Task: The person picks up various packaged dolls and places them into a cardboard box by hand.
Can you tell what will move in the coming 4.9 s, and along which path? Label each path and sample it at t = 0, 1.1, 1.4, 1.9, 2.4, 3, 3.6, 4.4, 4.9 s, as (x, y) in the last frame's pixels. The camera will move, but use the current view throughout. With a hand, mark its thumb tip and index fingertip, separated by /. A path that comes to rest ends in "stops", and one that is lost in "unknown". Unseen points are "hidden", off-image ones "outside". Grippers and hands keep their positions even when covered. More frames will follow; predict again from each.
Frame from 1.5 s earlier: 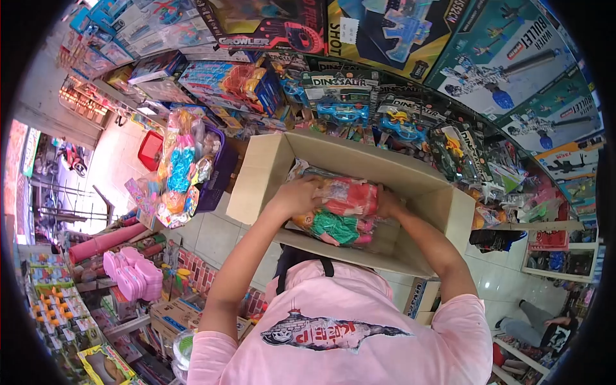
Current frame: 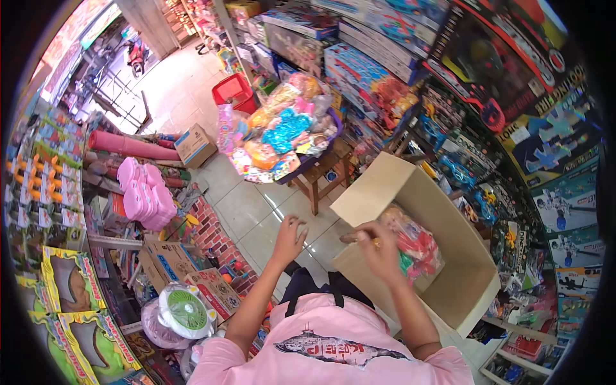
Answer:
bagged baby doll in blue and yellow outfit: (234, 133) (234, 133) (234, 133) (236, 132) (210, 111) (212, 168) (208, 177) (195, 231) (261, 238)
bagged doll in teal dress: (282, 133) (282, 133) (282, 133) (282, 133) (282, 133) (283, 123) (284, 125) (225, 162) (374, 257)
left hand: (307, 232)/(304, 224) (249, 284)/(253, 285) (221, 224)/(225, 224) (228, 141)/(221, 135) (185, 114)/(188, 114) (206, 164)/(205, 165) (200, 177)/(203, 177) (185, 243)/(189, 235) (248, 251)/(252, 238)
right hand: (361, 235)/(359, 232) (269, 227)/(276, 225) (207, 167)/(212, 171) (233, 130)/(237, 117) (225, 119)/(221, 95) (246, 141)/(236, 134) (264, 146)/(249, 138) (216, 129)/(229, 115) (425, 241)/(415, 222)

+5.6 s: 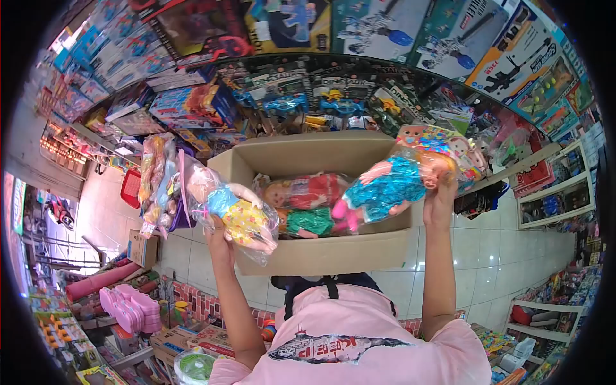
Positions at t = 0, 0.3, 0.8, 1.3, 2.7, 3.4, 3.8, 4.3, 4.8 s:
bagged baby doll in blue and yellow outfit: (227, 203) (257, 191) (258, 175) (253, 175) (293, 173) (295, 217) (295, 215) stops
bagged doll in teal dress: (395, 183) (377, 174) (359, 195) (361, 203) (361, 195) stops
left hand: (213, 218)/(216, 207) (245, 200)/(238, 191) (246, 181)/(244, 175) (246, 180)/(244, 176) (259, 166)/(252, 150) (285, 233)/(292, 201) (286, 226)/(298, 197) (288, 219)/(296, 194) (289, 212)/(291, 192)
right hand: (449, 172)/(439, 158) (396, 161)/(399, 154) (352, 175)/(362, 163) (358, 183)/(366, 180) (315, 198)/(315, 168) (312, 217)/(305, 200) (311, 217)/(305, 199) (311, 213)/(305, 197) (308, 209)/(308, 198)

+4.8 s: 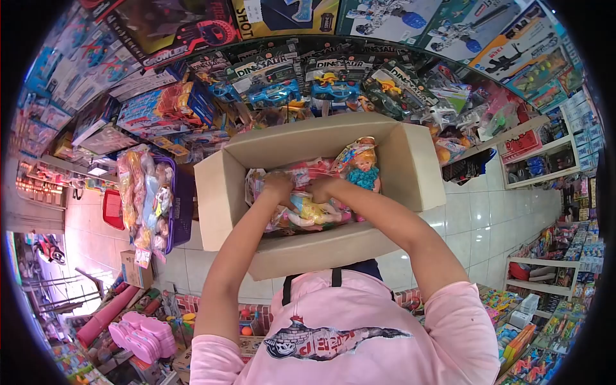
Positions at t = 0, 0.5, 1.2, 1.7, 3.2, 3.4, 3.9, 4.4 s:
bagged doll in gold dress: (129, 188) (129, 188) (129, 188) (129, 188) (129, 194) (128, 193) (108, 200) (107, 207)
left hand: (295, 211)/(292, 188) (291, 274)/(286, 272) (262, 329)/(262, 330) (214, 307)/(216, 306) (125, 224)/(125, 219) (120, 217)/(125, 217) (101, 206)/(108, 198) (97, 209)/(104, 204)
right hand: (313, 203)/(310, 191) (350, 268)/(352, 256) (356, 327)/(360, 327) (282, 274)/(287, 275) (127, 216)/(139, 211) (124, 214)/(132, 210) (107, 225)/(112, 218) (131, 202)/(139, 201)

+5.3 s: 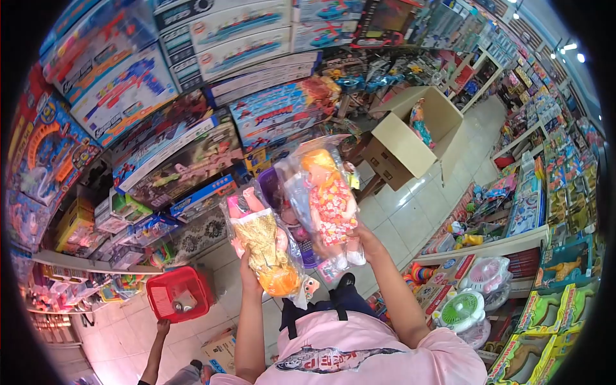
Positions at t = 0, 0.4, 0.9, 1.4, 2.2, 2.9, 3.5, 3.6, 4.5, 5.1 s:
bagged doll in gold dress: (261, 241) (328, 221) (385, 197) (393, 145) (358, 116) (368, 111) (426, 116) (420, 130) (413, 135) (408, 126)
bagged doll in orange floral dress: (329, 204) (423, 213) (458, 227) (463, 192) (411, 122) (400, 130) hidden hidden (395, 118) (395, 118)
large open cardboard box: (416, 135) (416, 135) (416, 135) (416, 135) (416, 135) (416, 135) (416, 135) (416, 135) (416, 135) (420, 122)
left hand: (248, 249)/(259, 239) (330, 233)/(335, 223) (400, 205)/(394, 198) (406, 142)/(394, 136) (366, 107)/(354, 106) (377, 100)/(364, 99) (429, 109)/(422, 106) (425, 124)/(417, 118) (413, 132)/(410, 126) (395, 119)/(381, 107)
right hand: (350, 233)/(344, 216) (436, 239)/(428, 220) (464, 247)/(459, 234) (468, 208)/(465, 200) (416, 119)/(412, 119) (395, 131)/(395, 140) (447, 123)/(432, 123) (436, 126)/(426, 132) (421, 132)/(421, 143) (448, 140)/(442, 148)

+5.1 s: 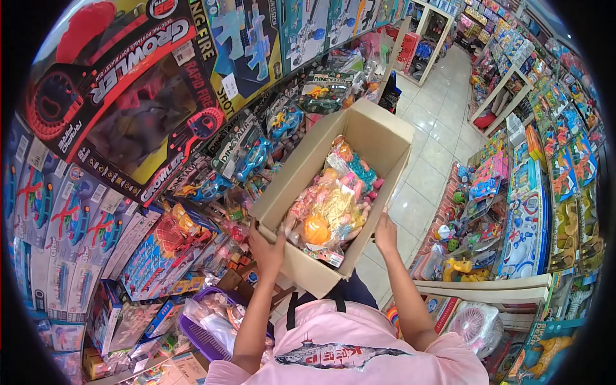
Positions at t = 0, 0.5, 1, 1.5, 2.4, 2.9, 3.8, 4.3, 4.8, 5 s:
large bagged doll in pale blue dress: (216, 325) (216, 325) (216, 325) (216, 325) (216, 325) (223, 332) (184, 372) (202, 373) stops
bagged baby doll in red floral dress: hidden hidden hidden hidden (245, 358) (245, 358) (245, 358) (250, 349) (200, 351) (213, 357)
large open cardboard box: (332, 195) (317, 193) (324, 192) stops
left hand: (279, 230)/(254, 219) (251, 228)/(227, 229) (314, 313)/(304, 312) (311, 375)/(308, 376) (213, 375)/(214, 370) (240, 369)/(234, 359) outside/(185, 382) outside/(204, 382) stops
right hand: (384, 209)/(379, 218) (361, 214)/(355, 212) (383, 321)/(383, 318) (383, 341)/(384, 340) (264, 338)/(264, 336) (238, 355)/(248, 337) (221, 367)/(217, 350) (249, 349)/(247, 343) (222, 350)/(218, 339) (228, 355)/(228, 336)

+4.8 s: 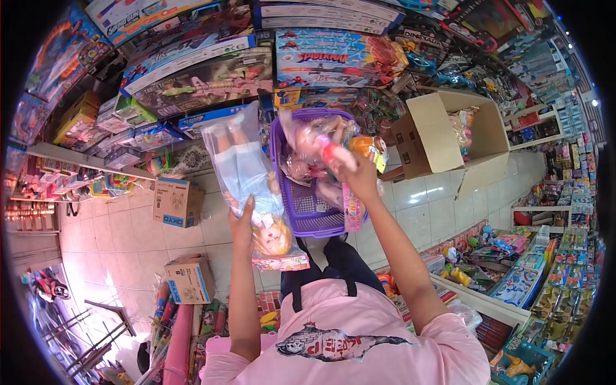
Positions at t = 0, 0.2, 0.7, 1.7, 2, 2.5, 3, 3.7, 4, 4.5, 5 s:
large bagged doll in pale blue dress: (246, 181) (261, 178) (389, 168) (443, 115) (437, 95) (441, 95) (436, 111) (469, 101) (476, 100) (463, 143) (458, 151)
bagged baby doll in red floral dress: (322, 147) (403, 144) (478, 225) (506, 221) (520, 189) (524, 128) (476, 132) (542, 129) stops
left hand: (253, 201)/(248, 194) (271, 200)/(266, 192) (404, 205)/(390, 190) (463, 136)/(441, 120) (457, 109)/(434, 96) (462, 108)/(441, 100) (457, 124)/(439, 120) (488, 116)/(475, 111) (491, 115)/(477, 107) (474, 135)/(472, 125) (453, 152)/(446, 143)
right hand: (340, 166)/(344, 153) (411, 155)/(409, 143) (479, 231)/(477, 217) (508, 229)/(505, 222) (524, 197)/(521, 192) (521, 132)/(519, 128) (464, 133)/(462, 130) (498, 123)/(483, 114) (501, 126)/(491, 106) (475, 155)/(462, 144) (474, 145)/(466, 137)

